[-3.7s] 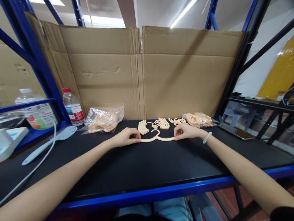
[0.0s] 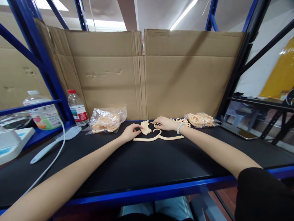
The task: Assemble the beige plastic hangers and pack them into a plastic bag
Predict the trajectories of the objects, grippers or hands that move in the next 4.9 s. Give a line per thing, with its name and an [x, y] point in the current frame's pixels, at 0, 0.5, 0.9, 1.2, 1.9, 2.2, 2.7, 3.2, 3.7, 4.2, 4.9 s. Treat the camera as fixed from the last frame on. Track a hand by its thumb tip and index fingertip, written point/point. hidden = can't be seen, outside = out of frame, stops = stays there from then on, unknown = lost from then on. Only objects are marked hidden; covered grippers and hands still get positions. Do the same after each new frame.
beige hanger hook: [152, 125] [152, 124] [156, 118] [165, 127] [163, 132] [164, 133] [163, 133] [163, 134] [164, 134] [164, 132] [154, 127]
beige hanger arm: hidden [143, 129] [140, 131] [140, 133] [149, 140] [147, 129] [147, 134] [147, 137] [147, 137] [144, 133] [141, 131]
left hand: [140, 131]/[143, 130] [141, 132]/[144, 131] [138, 132]/[142, 132] [138, 132]/[140, 134] [153, 138]/[147, 134] [154, 136]/[151, 133] [155, 140]/[151, 138] [156, 142]/[151, 141] [158, 142]/[151, 141] [155, 137]/[149, 135] [157, 138]/[155, 135]
right hand: [155, 127]/[153, 125] [155, 126]/[153, 127] [159, 124]/[157, 123] [165, 128]/[163, 129] [162, 135]/[164, 134] [160, 138]/[160, 139] [160, 138]/[161, 139] [160, 138]/[162, 139] [158, 140]/[162, 139] [159, 137]/[161, 137] [171, 125]/[168, 124]

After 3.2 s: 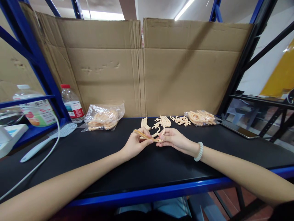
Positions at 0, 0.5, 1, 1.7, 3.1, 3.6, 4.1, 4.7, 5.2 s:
beige hanger hook: [162, 132] [163, 132] [163, 130] [153, 125] [149, 127] [150, 133] [151, 135] [151, 129] [154, 120]
beige hanger arm: [145, 136] [145, 135] [142, 131] [138, 129] [137, 130] [138, 132] [139, 133] [140, 129] [135, 124]
beige hanger arm: hidden hidden hidden [169, 121] [160, 131] [159, 122] [160, 126] [157, 125] [167, 126]
left hand: [154, 140]/[149, 139] [156, 141]/[149, 139] [153, 135]/[147, 133] [155, 136]/[153, 134] [155, 139]/[153, 136] [157, 142]/[153, 139] [157, 145]/[153, 141] [156, 141]/[153, 139] [143, 127]/[141, 125]
right hand: [158, 137]/[161, 138] [157, 139]/[160, 138] [157, 136]/[160, 136] [171, 123]/[167, 122] [160, 130]/[161, 130] [158, 134]/[159, 134] [157, 138]/[156, 136] [154, 140]/[160, 138] [170, 125]/[172, 124]

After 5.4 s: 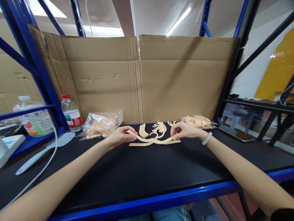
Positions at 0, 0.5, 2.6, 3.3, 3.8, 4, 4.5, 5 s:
beige hanger arm: [140, 138] [142, 145] stops
beige hanger hook: hidden hidden hidden hidden hidden hidden [155, 127] [158, 119]
beige hanger arm: hidden hidden hidden hidden [141, 130] [141, 130] [137, 132] [133, 135]
left hand: [137, 137]/[135, 133] [135, 147]/[135, 148] [143, 151]/[146, 143] [139, 138]/[142, 134] [139, 138]/[143, 133] [139, 139]/[143, 134] [134, 137]/[141, 137] [136, 135]/[137, 137]

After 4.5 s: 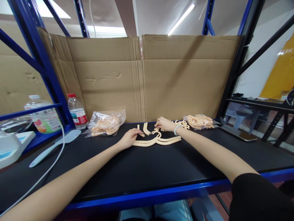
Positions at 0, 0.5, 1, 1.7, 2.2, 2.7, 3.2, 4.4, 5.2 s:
beige hanger hook: [157, 126] [160, 118] [163, 131] [158, 131] [163, 135] stops
beige hanger arm: [139, 130] [136, 133] [142, 125] [142, 132] [142, 137] [144, 144] [144, 144] [145, 147] [145, 147]
left hand: [136, 135]/[143, 135] [138, 133]/[139, 135] [149, 134]/[149, 133] [149, 140]/[143, 118] [154, 145]/[151, 143] [156, 147]/[153, 149] stops
right hand: [158, 127]/[156, 128] [162, 118]/[160, 121] [165, 129]/[162, 132] [160, 140]/[162, 133] [159, 141]/[159, 143] [159, 144]/[160, 144] [157, 146]/[161, 144] [158, 141]/[162, 143] [157, 145]/[160, 145]

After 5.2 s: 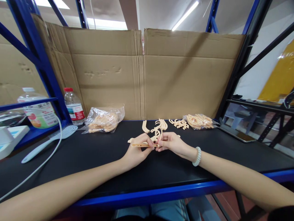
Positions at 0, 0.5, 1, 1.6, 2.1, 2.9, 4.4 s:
beige hanger hook: [161, 135] [162, 135] [152, 129] [151, 128] [151, 130] [150, 137] [156, 131]
beige hanger arm: [144, 145] [141, 137] [140, 132] [139, 132] [138, 133] [139, 136] [142, 136]
beige hanger arm: hidden hidden hidden [167, 124] [167, 123] [161, 127] [169, 136]
left hand: [154, 146]/[151, 149] [156, 144]/[151, 143] [157, 144]/[152, 141] [155, 141]/[153, 138] [155, 141]/[152, 140] [157, 146]/[153, 144] [139, 136]/[138, 133]
right hand: [156, 144]/[158, 144] [156, 141]/[160, 142] [159, 131]/[157, 131] [168, 129]/[167, 131] [169, 120]/[167, 120] [157, 141]/[156, 138] [172, 137]/[174, 135]

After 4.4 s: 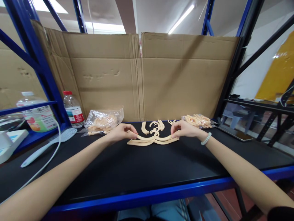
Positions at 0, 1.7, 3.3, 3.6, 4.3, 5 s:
smartphone: [236, 134] hidden hidden [230, 129] [234, 134] [234, 134]
beige hanger hook: hidden hidden hidden hidden [159, 122] [157, 114]
left hand: [138, 137]/[137, 135] [136, 129]/[134, 131] [136, 129]/[134, 131] [136, 129]/[134, 131] [141, 131]/[143, 128] [140, 127]/[143, 128]

